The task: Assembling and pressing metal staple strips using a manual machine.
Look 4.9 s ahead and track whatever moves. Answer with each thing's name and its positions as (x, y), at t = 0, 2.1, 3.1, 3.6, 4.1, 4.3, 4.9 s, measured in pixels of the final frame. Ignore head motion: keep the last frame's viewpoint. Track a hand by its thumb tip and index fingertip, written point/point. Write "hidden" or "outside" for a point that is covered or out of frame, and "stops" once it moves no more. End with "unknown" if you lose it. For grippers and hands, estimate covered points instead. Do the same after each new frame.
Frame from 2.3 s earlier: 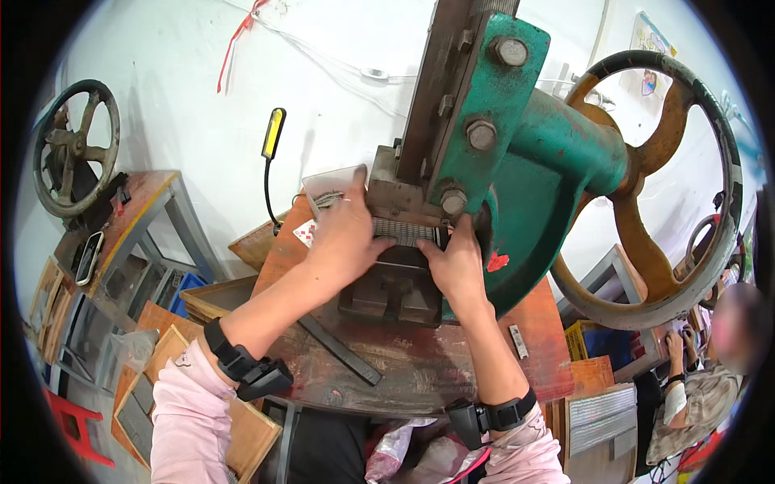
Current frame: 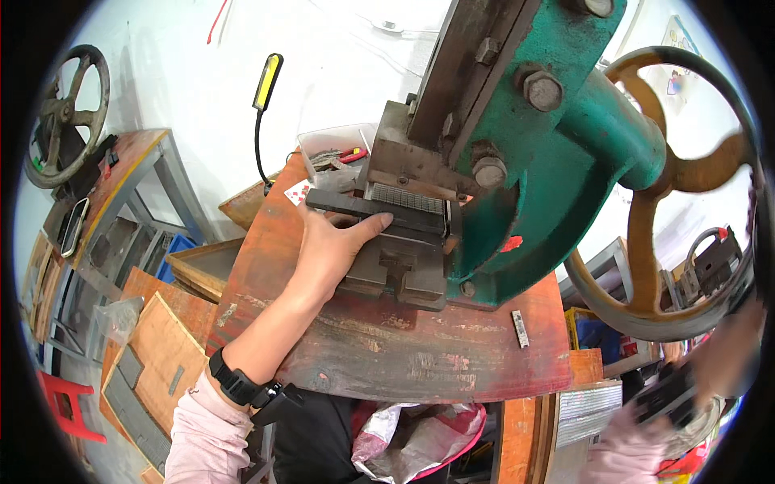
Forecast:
stack of metal staple strips: (407, 200) (311, 338) (395, 444) hidden hidden hidden hidden
stack of metal staple strips: hidden (145, 380) (145, 380) (145, 380) (147, 376) (149, 375) (167, 391)
flat black metal bar: (375, 213) (298, 296) stops
large rusty press handwheel: (664, 175) (649, 139) (643, 138) stops
left hand: (388, 213)/(342, 192) (299, 302)/(342, 304) (383, 416)/(409, 424) (287, 410)/(297, 406) (158, 392)/(149, 376) (162, 393)/(150, 376) (172, 403)/(166, 390)

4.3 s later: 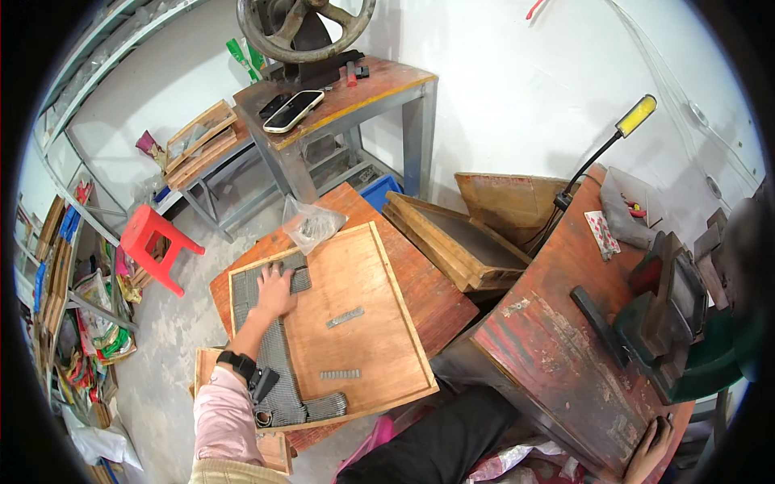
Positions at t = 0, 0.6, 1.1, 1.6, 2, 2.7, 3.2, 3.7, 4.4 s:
stack of metal staple strips: (293, 271) (327, 314) (635, 442) (643, 426) (701, 303) (694, 293) (732, 323) stops
flat black metal bar: (599, 327) (599, 327) (599, 327) (599, 327) (599, 327) (621, 346) (664, 285) (666, 287) (671, 285)
left hand: (292, 295)/(288, 270) (321, 328)/(315, 306) (581, 428)/(607, 398) (588, 419)/(625, 383) (665, 292)/(679, 207) (597, 344)/(612, 326) (659, 288)/(653, 243) (662, 296)/(653, 240) (672, 295)/(659, 281)
right hand: (657, 421)/(662, 416) (650, 424)/(655, 419) (598, 444)/(645, 412) (604, 429)/(642, 396) (675, 316)/(716, 292) (685, 301)/(704, 288) (701, 404)/(725, 373) unknown

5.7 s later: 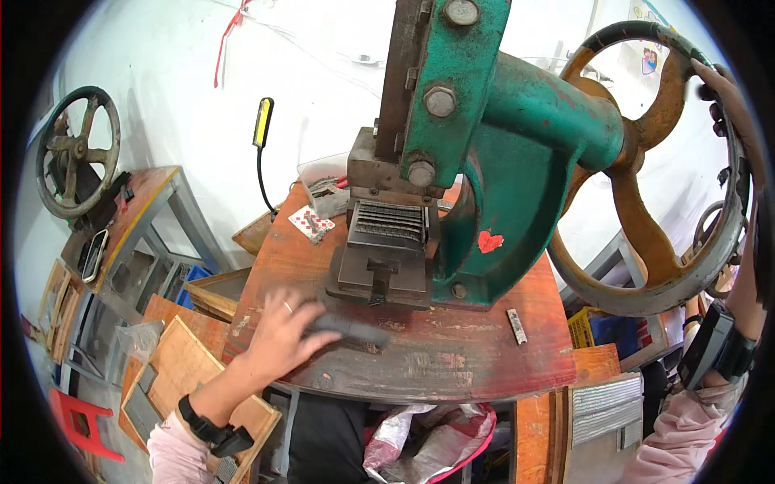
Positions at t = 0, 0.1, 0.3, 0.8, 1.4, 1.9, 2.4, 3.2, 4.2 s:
stack of metal staple strips: (389, 223) (389, 223) (401, 219) (413, 221) (388, 385) (445, 430) (411, 459) hidden hidden
stack of metal staple strips: hidden hidden hidden hidden hidden hidden (149, 402) (138, 380) (163, 376)
large rusty press handwheel: (632, 148) (601, 140) (619, 154) (623, 152) (616, 152) stops
left hand: (326, 331)/(312, 294) (332, 336)/(320, 293) (392, 273)/(379, 220) (402, 253)/(398, 220) (359, 327)/(394, 325) (400, 382)/(432, 377) (406, 436)/(417, 443) (154, 397)/(140, 380) (166, 379)/(162, 360)
right hand: (647, 63)/(643, 91) (667, 66)/(659, 78) (679, 71)/(683, 87) (680, 67)/(685, 90) (640, 220)/(651, 199) (480, 335)/(492, 323) (482, 332)/(490, 318) (509, 326)/(514, 312) (483, 339)/(494, 330)

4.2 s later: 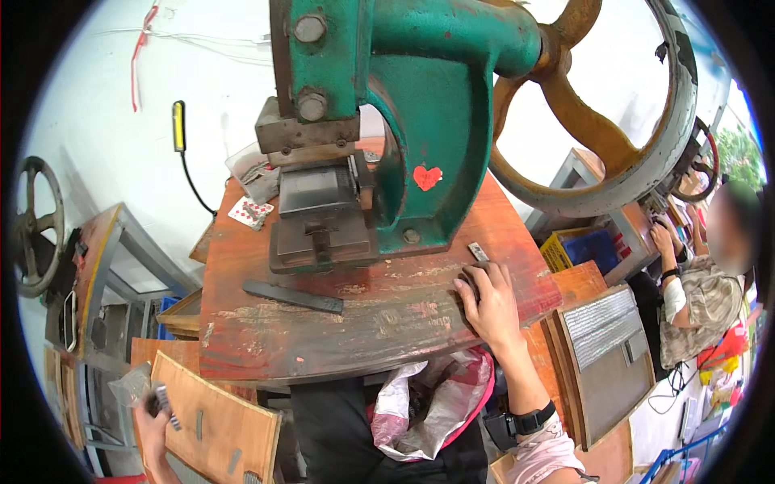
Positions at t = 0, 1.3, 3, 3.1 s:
stack of metal staple strips: (163, 405) (317, 179) stops
flat black metal bar: (293, 296) (293, 296) (297, 201) (298, 198)
large rusty press handwheel: (557, 58) (557, 58) (542, 47) (556, 43)
left hand: (171, 408)/(163, 391) (312, 197)/(265, 139) (302, 209)/(248, 191) (298, 206)/(239, 200)
right hand: (459, 283)/(468, 271) (341, 190)/(375, 146) (571, 17)/(590, 25) (573, 60)/(591, 62)

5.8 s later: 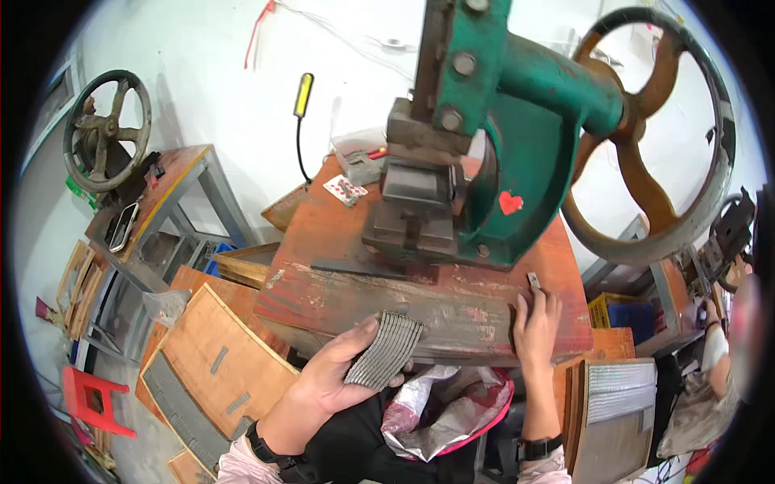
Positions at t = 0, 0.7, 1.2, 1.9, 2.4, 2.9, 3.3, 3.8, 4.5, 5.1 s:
stack of metal staple strips: (242, 427) (242, 427) (245, 426) (245, 421) (245, 422) (235, 414) (233, 415) (233, 410) (377, 313) (408, 290)
left hand: (370, 322)/(403, 319) (347, 403)/(354, 400) (255, 445)/(248, 417) (261, 441)/(251, 416) (262, 437)/(250, 414) (264, 433)/(249, 411) (266, 434)/(250, 412) (256, 428)/(243, 407) (395, 325)/(399, 287) (416, 330)/(417, 284)
right hand: (519, 300)/(528, 291) (537, 299)/(541, 293) (551, 295)/(555, 291) (552, 294)/(558, 289) (546, 301)/(549, 295) (243, 376)/(240, 370) (239, 376)/(237, 371) (295, 380)/(295, 374) (473, 330)/(474, 326) (440, 309)/(440, 302)

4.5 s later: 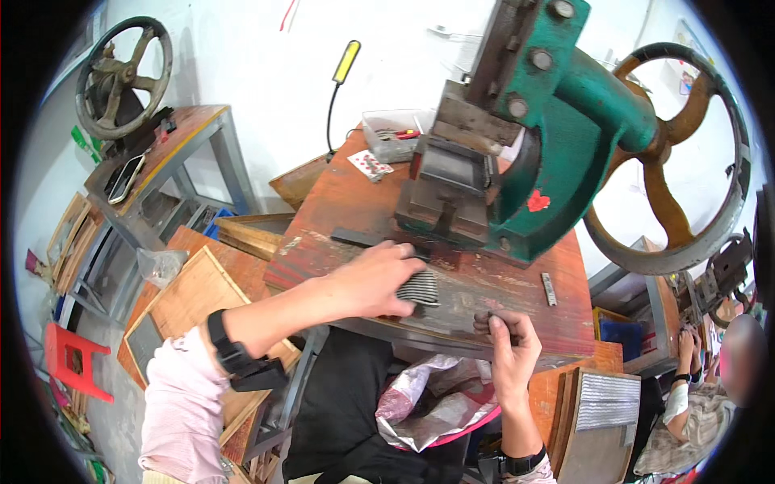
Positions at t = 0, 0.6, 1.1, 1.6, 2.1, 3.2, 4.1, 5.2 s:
stack of metal staple strips: (418, 288) (440, 286) stops
left hand: (410, 308)/(417, 269) (429, 315)/(436, 268) (430, 321)/(441, 276) (433, 324)/(436, 271) (433, 321)/(437, 269) (432, 317)/(436, 268) (432, 315)/(433, 268) (428, 315)/(434, 285)
right hand: (487, 320)/(489, 317) (456, 296)/(457, 289) (471, 298)/(475, 293) (473, 298)/(476, 291) (455, 295)/(456, 285) (458, 304)/(459, 293) (441, 316)/(447, 290) (456, 320)/(462, 310)

